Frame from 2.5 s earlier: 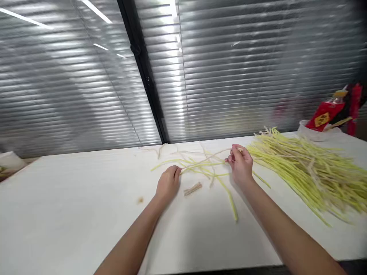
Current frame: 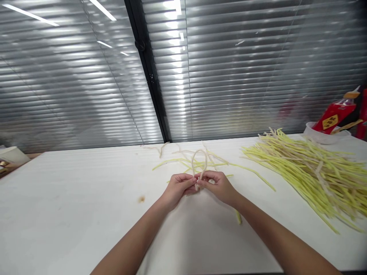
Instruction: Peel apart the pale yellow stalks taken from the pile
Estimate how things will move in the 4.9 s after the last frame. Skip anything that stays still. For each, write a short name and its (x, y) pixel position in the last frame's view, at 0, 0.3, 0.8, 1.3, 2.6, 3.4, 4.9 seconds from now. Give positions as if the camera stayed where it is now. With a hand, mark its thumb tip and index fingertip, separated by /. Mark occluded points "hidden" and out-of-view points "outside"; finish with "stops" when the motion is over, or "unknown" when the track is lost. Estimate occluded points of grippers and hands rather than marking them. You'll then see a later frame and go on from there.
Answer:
pale beige strand: (200, 150) (203, 153) (201, 151) (202, 151) (209, 168) (211, 166) (212, 172)
left hand: (197, 179)/(199, 183) (197, 179)/(202, 180) (196, 178)/(201, 181) (200, 186)/(205, 180) (199, 186)/(204, 192) (199, 186)/(204, 187) (200, 188)/(204, 188)
right hand: (199, 182)/(195, 181) (198, 183)/(192, 176) (199, 181)/(194, 175) (199, 181)/(196, 173) (201, 179)/(199, 177) (205, 172)/(206, 175) (216, 164)/(219, 167)

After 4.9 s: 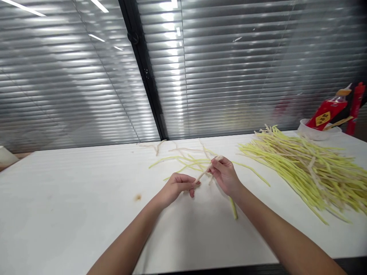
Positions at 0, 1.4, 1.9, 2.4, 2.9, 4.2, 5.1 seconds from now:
pale beige strand: (208, 169) (205, 163) (207, 162) (194, 173) (193, 181) (188, 175) (194, 182)
left hand: (196, 185)/(201, 186) (193, 180)/(198, 182) (191, 175)/(193, 174) (188, 172)/(186, 166) (190, 180)/(188, 173) (184, 170)/(182, 173) (191, 185)/(188, 185)
right hand: (213, 161)/(216, 164) (204, 165)/(199, 165) (205, 168)/(202, 174) (201, 180)/(205, 181) (199, 187)/(206, 186) (194, 180)/(187, 176) (200, 173)/(197, 172)

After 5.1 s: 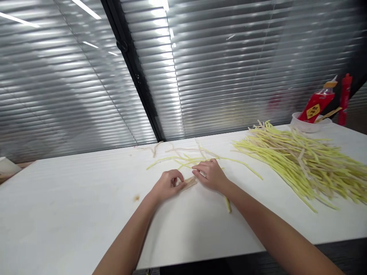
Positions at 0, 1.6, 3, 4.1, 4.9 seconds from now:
pale beige strand: (189, 180) (24, 194) (24, 194) hidden hidden
short folded beige bundle: (189, 186) (23, 198) (23, 198) hidden hidden
pale beige strand: (202, 153) (202, 153) (207, 160) (199, 139) (196, 156)
left hand: (186, 183)/(184, 184) (81, 187)/(87, 186) (196, 171)/(197, 159) (196, 172)/(197, 162) (195, 166)/(193, 157)
right hand: (194, 171)/(193, 171) (201, 162)/(200, 166) (210, 167)/(205, 159) (219, 147)/(217, 142) (210, 153)/(205, 149)

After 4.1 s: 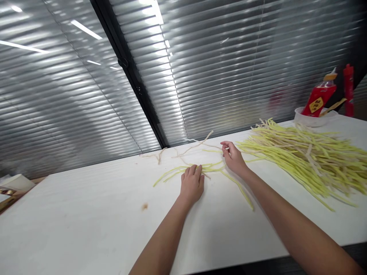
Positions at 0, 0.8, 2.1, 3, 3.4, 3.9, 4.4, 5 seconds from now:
pale beige strand: (202, 143) (201, 160) (191, 160) (192, 173) (196, 178) (198, 170) (197, 180) (197, 174)
left hand: (202, 176)/(203, 166) (200, 170)/(197, 161) (171, 161)/(172, 161) (187, 166)/(189, 164) (180, 164)/(177, 160) (166, 164)/(166, 161) (189, 164)/(191, 161) (196, 169)/(198, 165)
right hand: (224, 149)/(221, 144) (215, 156)/(209, 152) (209, 165)/(205, 163) (202, 182)/(197, 184) (201, 183)/(194, 179) (203, 174)/(197, 172) (201, 168)/(202, 182) (198, 182)/(208, 193)

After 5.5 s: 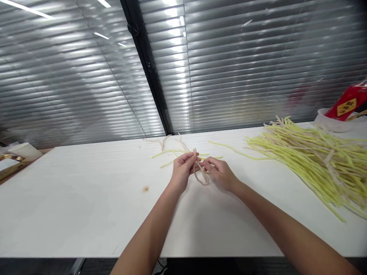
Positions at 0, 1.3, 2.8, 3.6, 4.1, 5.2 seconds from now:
pale beige strand: (200, 173) (205, 186) (189, 161) (190, 166) (190, 166) (202, 162)
left hand: (198, 155)/(199, 154) (206, 164)/(211, 165) (184, 152)/(183, 153) (181, 150)/(179, 153) (179, 151)/(179, 153) (192, 153)/(192, 154)
right hand: (205, 163)/(205, 170) (208, 162)/(205, 164) (201, 171)/(199, 170) (201, 175)/(198, 170) (201, 172)/(199, 173) (210, 156)/(209, 152)

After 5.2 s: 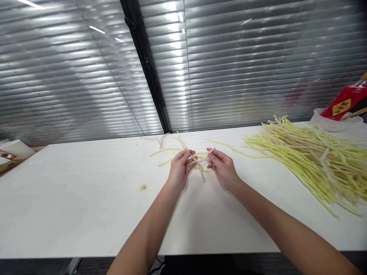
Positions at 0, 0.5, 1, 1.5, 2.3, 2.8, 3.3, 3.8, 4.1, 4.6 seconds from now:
left hand: (191, 151)/(191, 152) (202, 158)/(203, 158) (202, 158)/(204, 158) (201, 157)/(203, 155) (197, 155)/(197, 155) (198, 156)/(198, 155) (197, 155)/(196, 155) stops
right hand: (209, 154)/(208, 150) (205, 158)/(205, 156) (205, 160)/(202, 158) (204, 160)/(201, 157) (200, 165)/(198, 156) (200, 164)/(196, 159) (201, 162)/(197, 163) (199, 163)/(201, 167) (200, 163)/(202, 167) (200, 164)/(203, 169)

